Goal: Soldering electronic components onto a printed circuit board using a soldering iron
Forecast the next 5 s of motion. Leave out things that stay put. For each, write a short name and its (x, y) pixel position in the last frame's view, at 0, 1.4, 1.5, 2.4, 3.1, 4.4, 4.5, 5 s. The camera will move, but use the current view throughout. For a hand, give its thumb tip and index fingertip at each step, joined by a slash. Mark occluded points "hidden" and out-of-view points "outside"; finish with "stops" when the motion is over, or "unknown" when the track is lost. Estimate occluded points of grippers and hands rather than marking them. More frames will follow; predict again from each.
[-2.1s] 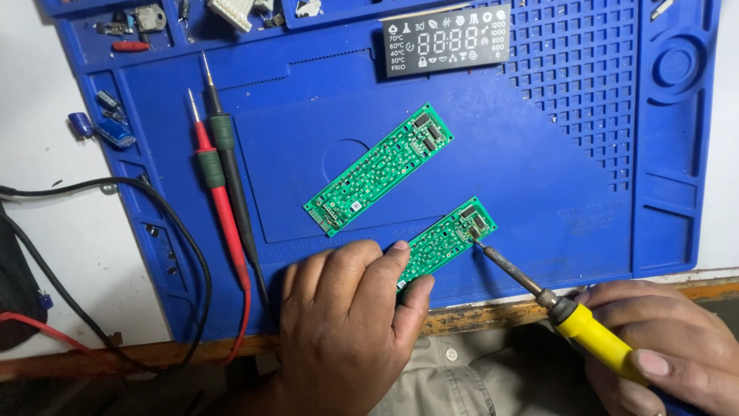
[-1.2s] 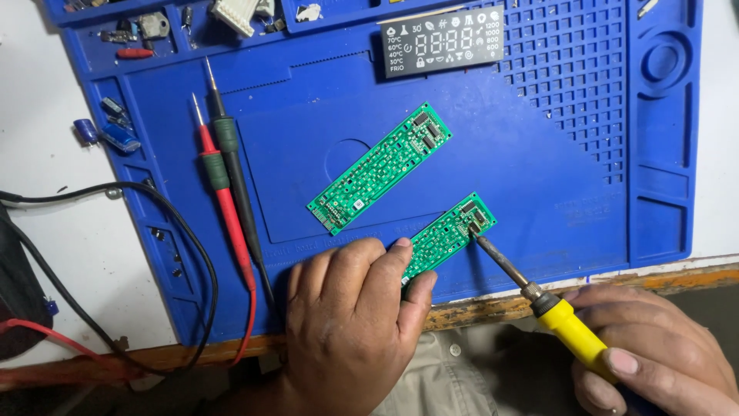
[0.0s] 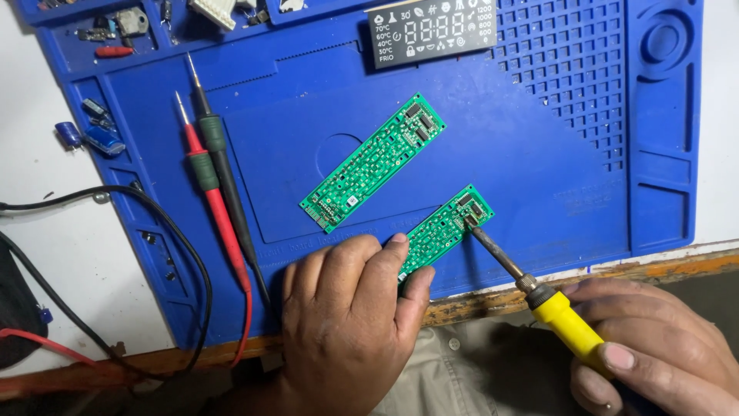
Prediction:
left hand: (430, 264)/(402, 242) (429, 265)/(401, 243) (429, 264)/(401, 243) (429, 264)/(401, 242) (429, 263)/(401, 242) (472, 275)/(424, 211) (485, 265)/(438, 190) (499, 273)/(460, 182)
right hand: (596, 351)/(600, 337) (592, 372)/(611, 342) (589, 372)/(608, 343) (592, 372)/(613, 345) (586, 376)/(607, 346) (589, 376)/(608, 347) (590, 373)/(608, 344) (587, 379)/(604, 346)

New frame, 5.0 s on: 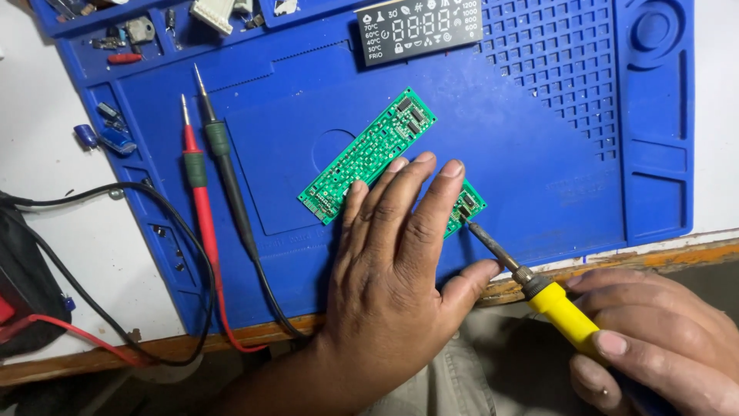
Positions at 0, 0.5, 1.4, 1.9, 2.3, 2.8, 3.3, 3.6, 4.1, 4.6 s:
yellow and blue soldering iron: (557, 305) (558, 306) (551, 299) (563, 310) (573, 304) (569, 298) (567, 295) (567, 296) (572, 303) (576, 306)
left hand: (496, 263)/(451, 172) (516, 291)/(447, 175) (538, 362)/(445, 175) (539, 347)/(446, 172) (539, 341)/(449, 172) (540, 343)/(455, 179) (540, 341)/(462, 181) (539, 339)/(463, 180) (540, 334)/(461, 179) (540, 333)/(461, 179)
right hand: (582, 367)/(599, 334) (589, 369)/(601, 337) (581, 362)/(598, 326) (601, 380)/(616, 342) (617, 372)/(630, 331) (611, 361)/(627, 324) (610, 364)/(622, 321) (610, 364)/(621, 321) (616, 373)/(628, 330) (628, 345)/(611, 335)

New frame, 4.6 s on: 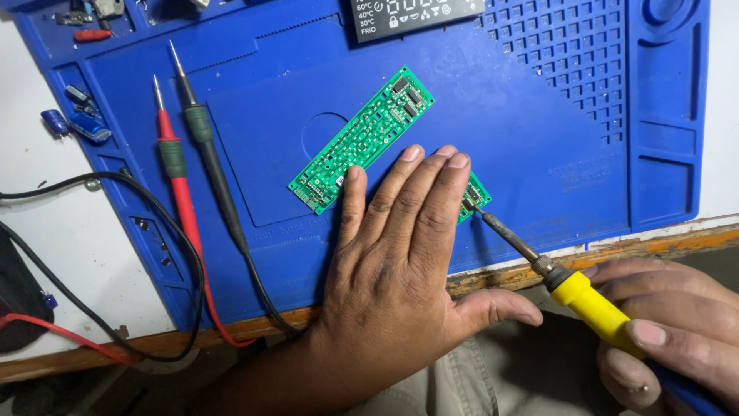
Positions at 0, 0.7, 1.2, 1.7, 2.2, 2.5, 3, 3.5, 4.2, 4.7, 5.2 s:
yellow and blue soldering iron: (577, 295) (574, 289) (577, 293) (574, 296) (562, 293) (560, 291) (564, 293) (564, 294) (573, 301) (572, 290) (575, 293)
right hand: (630, 334)/(612, 323) (614, 353)/(634, 316) (627, 373)/(634, 319) (623, 367)/(634, 327) (597, 360)/(615, 314) (595, 355)/(610, 315) (600, 357)/(617, 315) (598, 360)/(614, 324) (609, 370)/(625, 332) (606, 350)/(624, 312) (611, 353)/(626, 316)

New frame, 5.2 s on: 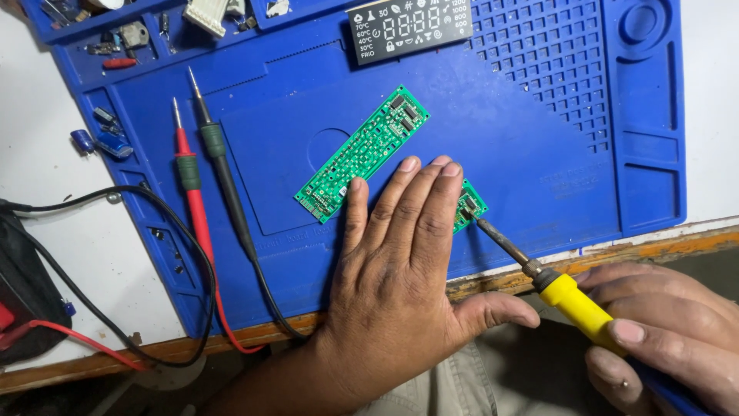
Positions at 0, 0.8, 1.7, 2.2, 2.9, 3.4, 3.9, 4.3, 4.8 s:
left hand: (536, 326)/(456, 173) (499, 310)/(482, 157) (485, 272)/(509, 182) (484, 271)/(505, 179) (474, 282)/(504, 178) (477, 281)/(505, 177) (482, 282)/(505, 178) stops
right hand: (604, 355)/(616, 318) (618, 336)/(614, 306) (634, 328)/(608, 297) (625, 345)/(619, 310) (614, 351)/(620, 314) (588, 357)/(596, 317) (585, 358)/(591, 316) (587, 359)/(596, 317) (590, 363)/(597, 319)

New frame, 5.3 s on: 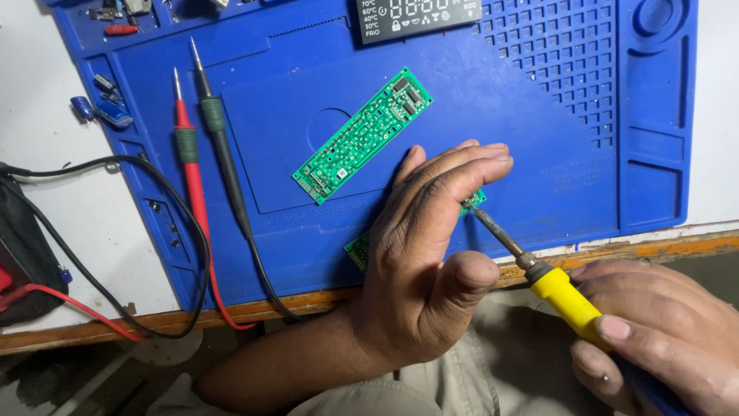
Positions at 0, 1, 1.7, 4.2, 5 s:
yellow and blue soldering iron: (559, 290) (559, 289) (563, 291) (655, 149) (651, 204)
left hand: (473, 273)/(503, 171) (475, 275)/(503, 170) (478, 273)/(504, 170) (167, 330)/(111, 251) outside
right hand: (589, 356)/(598, 313) (595, 351)/(601, 307) (602, 352)/(610, 315) (706, 131)/(644, 162) (724, 223)/(705, 202)

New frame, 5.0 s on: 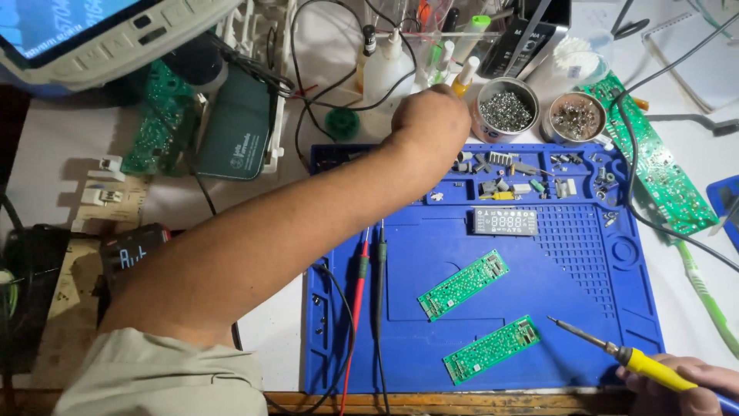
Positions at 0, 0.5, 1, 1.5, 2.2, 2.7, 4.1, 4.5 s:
yellow and blue soldering iron: (644, 364) (660, 341) (580, 387) outside (619, 397) outside outside (604, 409)
small blue solder wire spool: (469, 241) (487, 291) outside (570, 403) (550, 334) (544, 318) stops
left hand: (431, 117)/(440, 95) (482, 286)/(498, 253) outside/(543, 414) outside/(562, 399) (510, 352)/(531, 322) (515, 331)/(523, 313) (515, 329)/(526, 312) (517, 337)/(531, 318)
right hand: (695, 384)/(679, 368) (687, 372)/(699, 366) outside outside outside/(650, 403) outside outside outside

